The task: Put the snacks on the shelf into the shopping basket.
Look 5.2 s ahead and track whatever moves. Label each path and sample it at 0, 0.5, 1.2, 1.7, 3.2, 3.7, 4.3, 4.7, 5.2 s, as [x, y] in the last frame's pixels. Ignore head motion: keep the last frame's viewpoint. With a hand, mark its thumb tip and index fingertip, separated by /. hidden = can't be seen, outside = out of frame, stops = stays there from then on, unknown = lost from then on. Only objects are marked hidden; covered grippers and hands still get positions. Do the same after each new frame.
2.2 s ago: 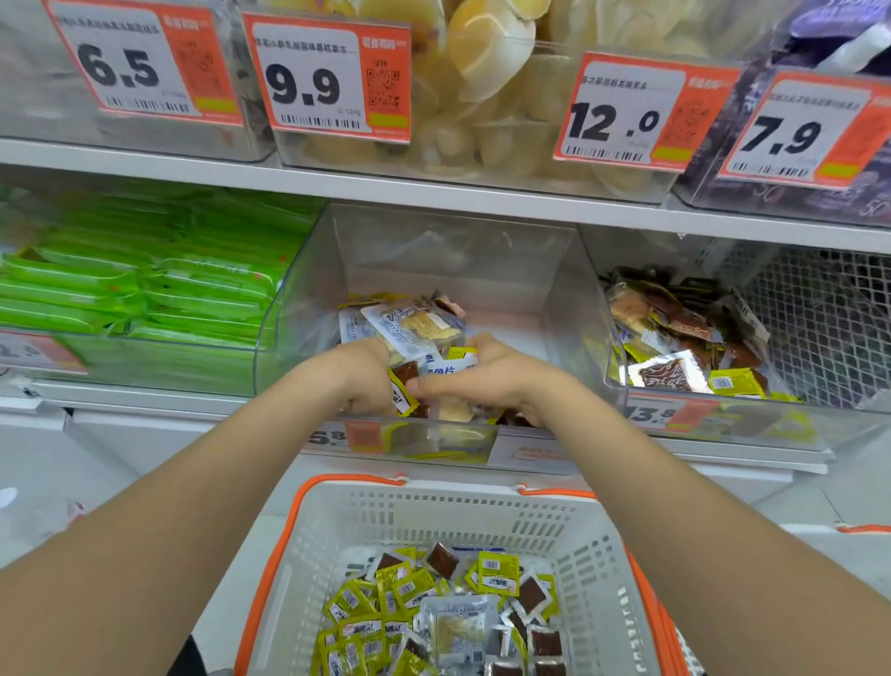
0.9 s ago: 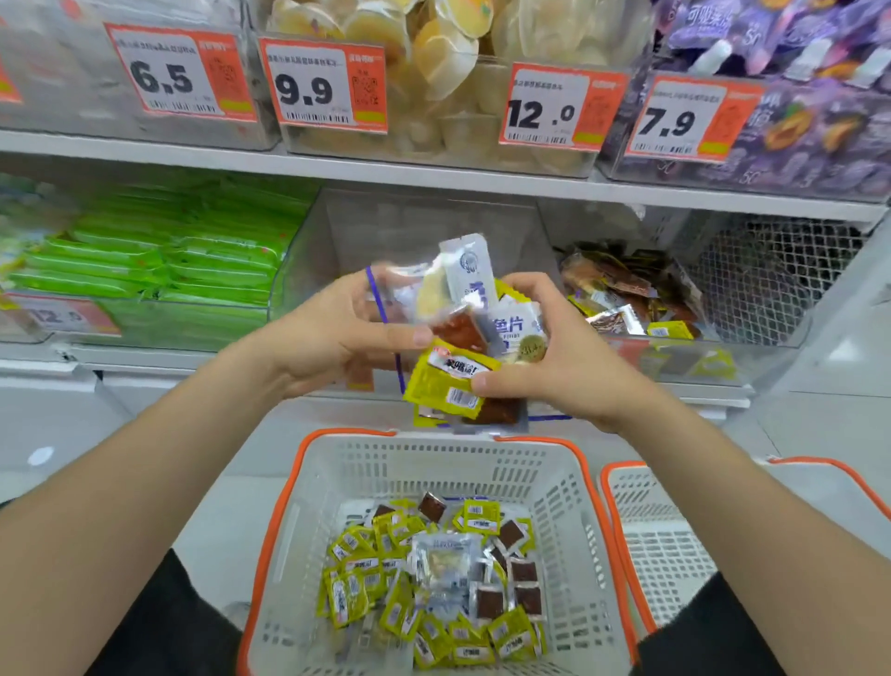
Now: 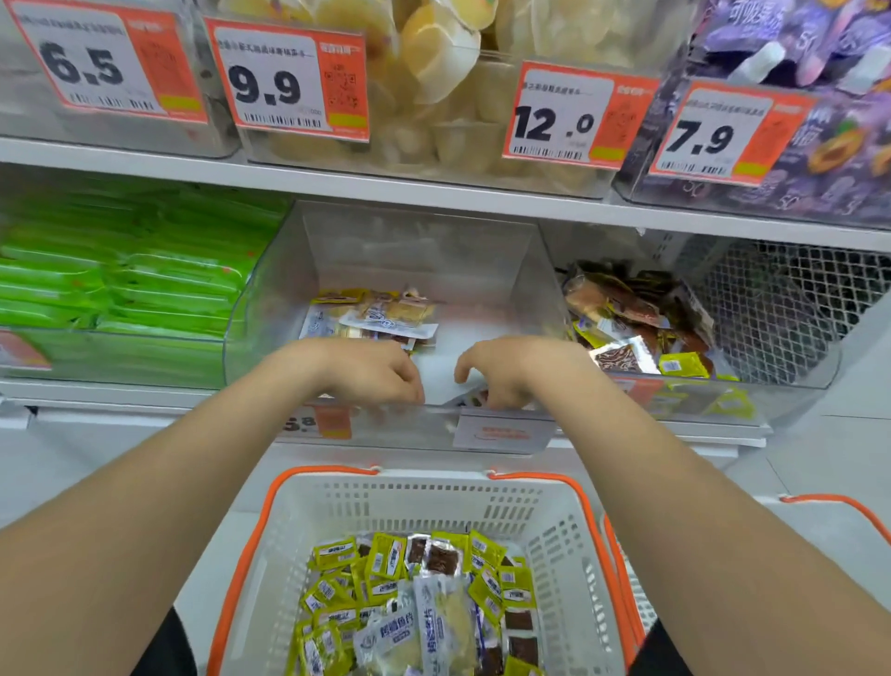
few small yellow and brown snack packets: [466, 397] [444, 378] [454, 534] hidden hidden hidden hidden hidden hidden
bunch of clear and white snack packets: [373, 318] [373, 318] [373, 318] [388, 327] [403, 348] [439, 317] [413, 509] [396, 631] [396, 631]
left hand: [418, 392]/[421, 408] [408, 374]/[421, 361] [423, 374]/[421, 386] [385, 354]/[379, 307] [394, 362]/[398, 312] [424, 329]/[445, 297] [412, 530]/[424, 492] [386, 352]/[384, 357] [410, 405]/[416, 355]
right hand: [482, 399]/[458, 375] [448, 399]/[450, 364] [441, 449]/[455, 458] [432, 429]/[465, 394] [410, 377]/[415, 346] [466, 358]/[470, 314] [487, 540]/[460, 480] [485, 359]/[473, 348] [464, 399]/[473, 378]

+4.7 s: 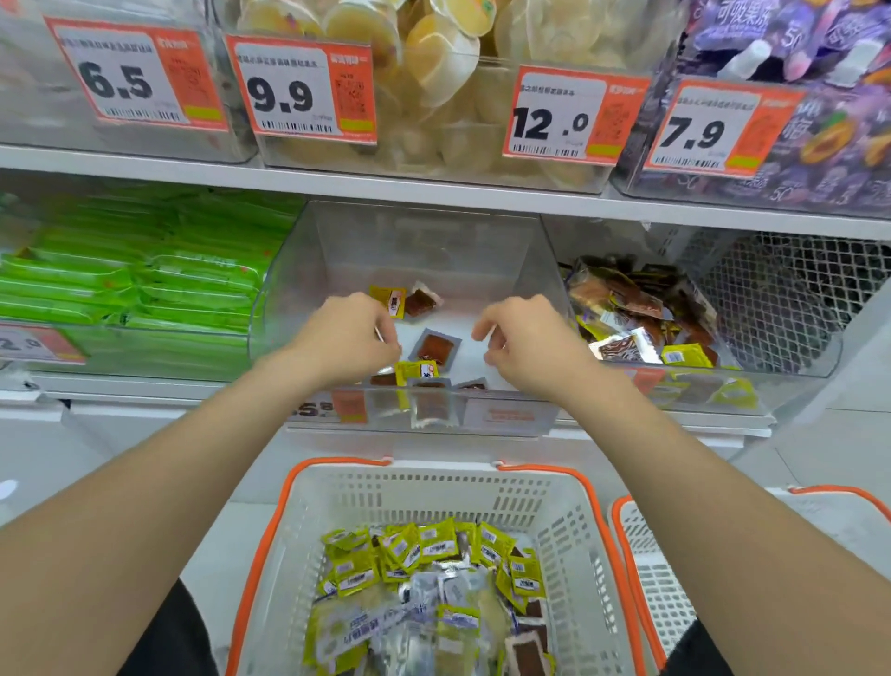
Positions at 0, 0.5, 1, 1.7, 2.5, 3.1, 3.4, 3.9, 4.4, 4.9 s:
clear plastic bin with 35.8 price tag: [415, 318] [415, 318] [415, 318] [415, 318] [415, 318] [415, 318] [415, 318] [416, 309] stops
empty white basket with orange handles: [759, 583] [759, 583] [759, 583] [759, 583] [759, 583] [759, 583] [759, 583] [759, 583] [759, 583] [828, 625]
small bunch of brown and yellow sachets: [404, 301] [404, 301] [407, 299] [393, 364] [396, 356] [422, 380] [401, 531] [404, 602] stops
small bunch of brown and yellow sachets: [429, 365] [440, 361] [424, 367] [446, 369] [458, 361] [524, 392] [492, 525] [486, 615] stops
left hand: [395, 345]/[393, 350] [419, 396]/[424, 349] [379, 324]/[405, 299] [398, 390]/[390, 361] [393, 377]/[400, 346] [438, 433]/[446, 402] [417, 544]/[438, 489] [401, 369]/[401, 360] [399, 358]/[406, 344] [527, 512]/[523, 510]
right hand: [490, 351]/[478, 341] [471, 390]/[479, 370] [423, 379]/[430, 328] [436, 387]/[446, 355] [459, 377]/[462, 355] [503, 425]/[522, 397] [484, 552]/[494, 450] [516, 386]/[483, 365] [524, 371]/[488, 341] [662, 536]/[659, 535]

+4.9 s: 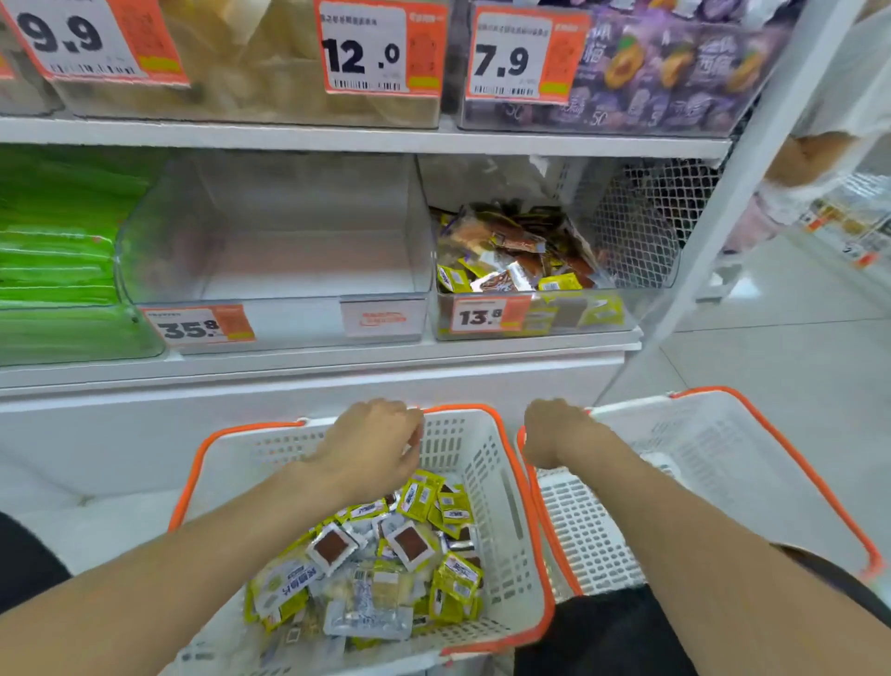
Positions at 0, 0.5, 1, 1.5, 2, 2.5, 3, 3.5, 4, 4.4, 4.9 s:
white basket with orange handles, holding snacks: [362, 544] [362, 544] [354, 543] [362, 551] [419, 533] stops
empty white basket with orange handles: [682, 495] [693, 501] [706, 460] stops
bunch of clear packets and brown sachets: [494, 237] [494, 237] [494, 237] [494, 237] [494, 237] [484, 227] [488, 224] [480, 209] [444, 471] [419, 464] hidden
left hand: [416, 439]/[414, 440] [445, 502]/[446, 508] [428, 488]/[424, 496] [418, 457]/[416, 460] [465, 369]/[459, 364] [462, 261]/[451, 259] [452, 279]/[450, 277] [394, 193]/[432, 229] [403, 363]/[390, 365] [419, 303]/[438, 293] [449, 323]/[444, 318]
right hand: [542, 443]/[540, 444] [569, 496]/[573, 517] [517, 493]/[506, 457] [530, 479]/[526, 437] [524, 349]/[532, 352] [465, 292]/[484, 219] [513, 239]/[498, 223] [490, 257]/[478, 214] [431, 384]/[436, 392] [566, 305]/[540, 299] [574, 323]/[556, 321]

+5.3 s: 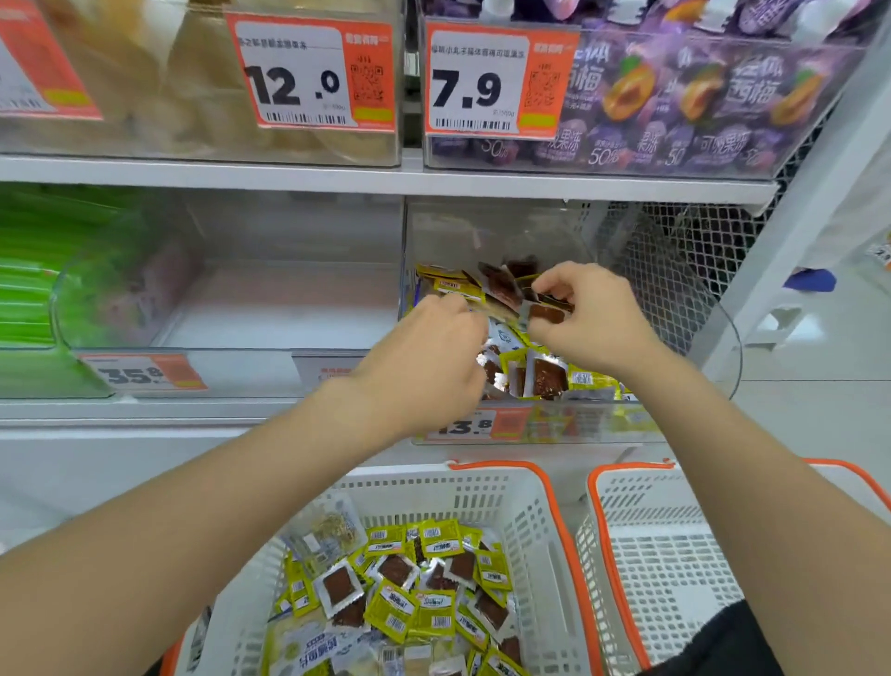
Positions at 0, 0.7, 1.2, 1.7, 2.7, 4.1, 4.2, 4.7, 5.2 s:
bunch of clear and yellow snack packets: [508, 300] [467, 301] [467, 294] [508, 275] [395, 640] [395, 640] [395, 640] hidden hidden
bunch of brown snack sachets: hidden hidden hidden hidden [543, 326] [502, 310] [465, 358] [477, 640] [477, 640]
left hand: [467, 355]/[467, 350] [456, 350]/[463, 334] [455, 356]/[471, 329] [448, 347]/[476, 261] [410, 439]/[396, 440] [482, 276]/[477, 216] [446, 309]/[435, 253] [455, 451]/[434, 446] [518, 388]/[490, 371]
right hand: [526, 324]/[530, 290] [464, 333]/[451, 291] [470, 309]/[450, 285] [509, 276]/[511, 252] [445, 400]/[467, 428] [487, 283]/[498, 234] [443, 325]/[457, 269] [476, 402]/[472, 413] [558, 395]/[573, 334]

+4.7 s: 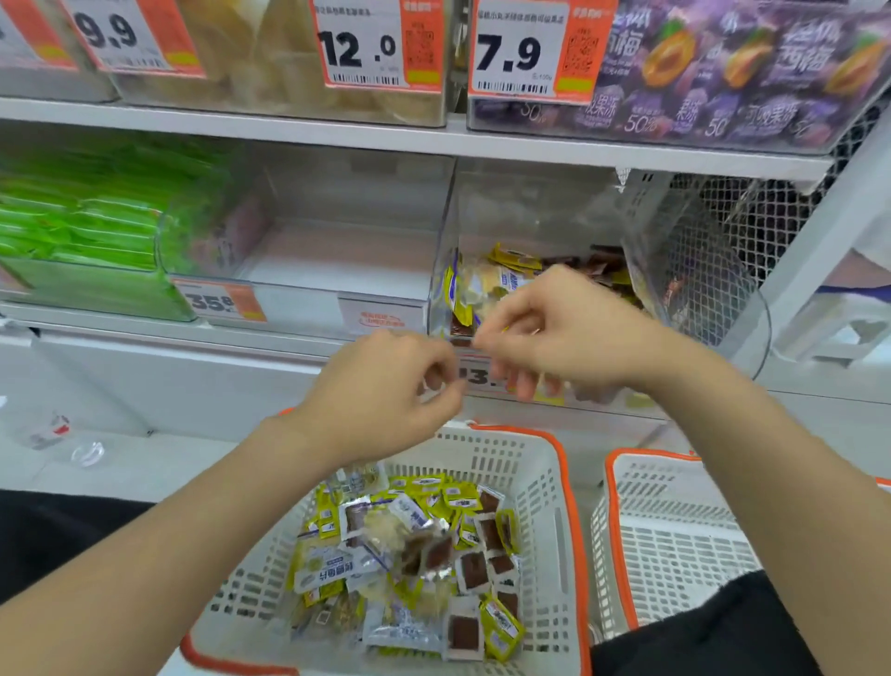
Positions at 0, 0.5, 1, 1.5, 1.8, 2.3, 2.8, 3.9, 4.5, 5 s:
bunch of yellow and silver snack sachets: hidden [563, 351] [539, 344] [560, 286] [531, 258] [417, 473] [453, 529] stops
bunch of brown, yellow and clear snack packets: hidden hidden hidden hidden hidden [556, 265] [556, 265] [549, 288] [562, 271] [541, 262]
left hand: [465, 383]/[449, 381] [537, 347]/[513, 330] [489, 334]/[487, 320] [508, 285]/[499, 280] [472, 271]/[468, 236] [405, 485]/[415, 451] [523, 314]/[518, 296] [536, 305]/[525, 270] [509, 285]/[515, 263] [485, 192]/[489, 182]
right hand: [489, 343]/[484, 353] [579, 363]/[605, 311] [539, 355]/[550, 312] [542, 281]/[573, 240] [533, 250]/[581, 206] [428, 485]/[406, 411] [573, 300]/[581, 270] [549, 331]/[538, 276] [569, 285]/[566, 248] [550, 253]/[551, 243]

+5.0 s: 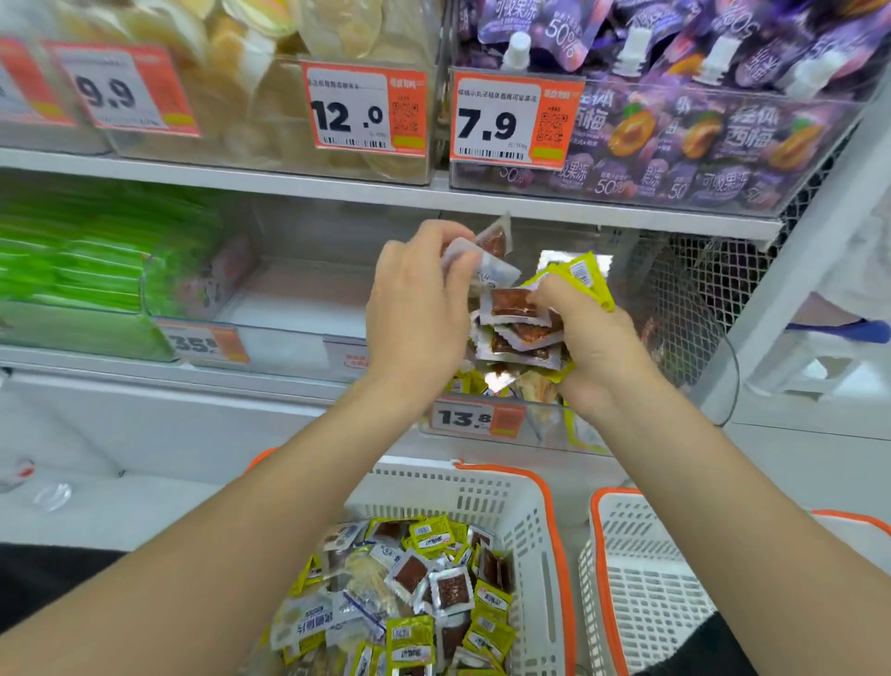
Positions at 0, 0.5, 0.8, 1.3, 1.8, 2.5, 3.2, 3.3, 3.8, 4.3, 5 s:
bunch of brown, yellow and clear snack packets: [522, 307] [389, 467] [397, 597] [397, 597] hidden hidden hidden hidden hidden hidden hidden
bunch of large white packets and yellow sachets: hidden [528, 407] [528, 407] [551, 372] [549, 365] [527, 348] [472, 332] [433, 376] [384, 561] [393, 582] [393, 582]
small bunch of yellow sachets and a clear packet: hidden hidden hidden hidden hidden hidden hidden hidden [489, 349] [520, 344] [515, 351]
left hand: [467, 248]/[470, 238] [374, 430]/[355, 426] [408, 459]/[402, 465] [492, 380]/[481, 397] [525, 375]/[497, 384] [507, 324]/[473, 308] [449, 338]/[377, 272] [414, 399]/[376, 337] [362, 523]/[369, 481] [493, 359]/[486, 347] [473, 378]/[478, 375]
right hand: [529, 304]/[530, 294] [407, 555]/[417, 487] [421, 425]/[420, 420] [597, 391]/[575, 352] [538, 394]/[549, 328] [525, 358]/[536, 323] [480, 360]/[496, 310] [449, 408]/[470, 341] [406, 533]/[407, 469] [531, 407]/[603, 395] [522, 379]/[539, 379]

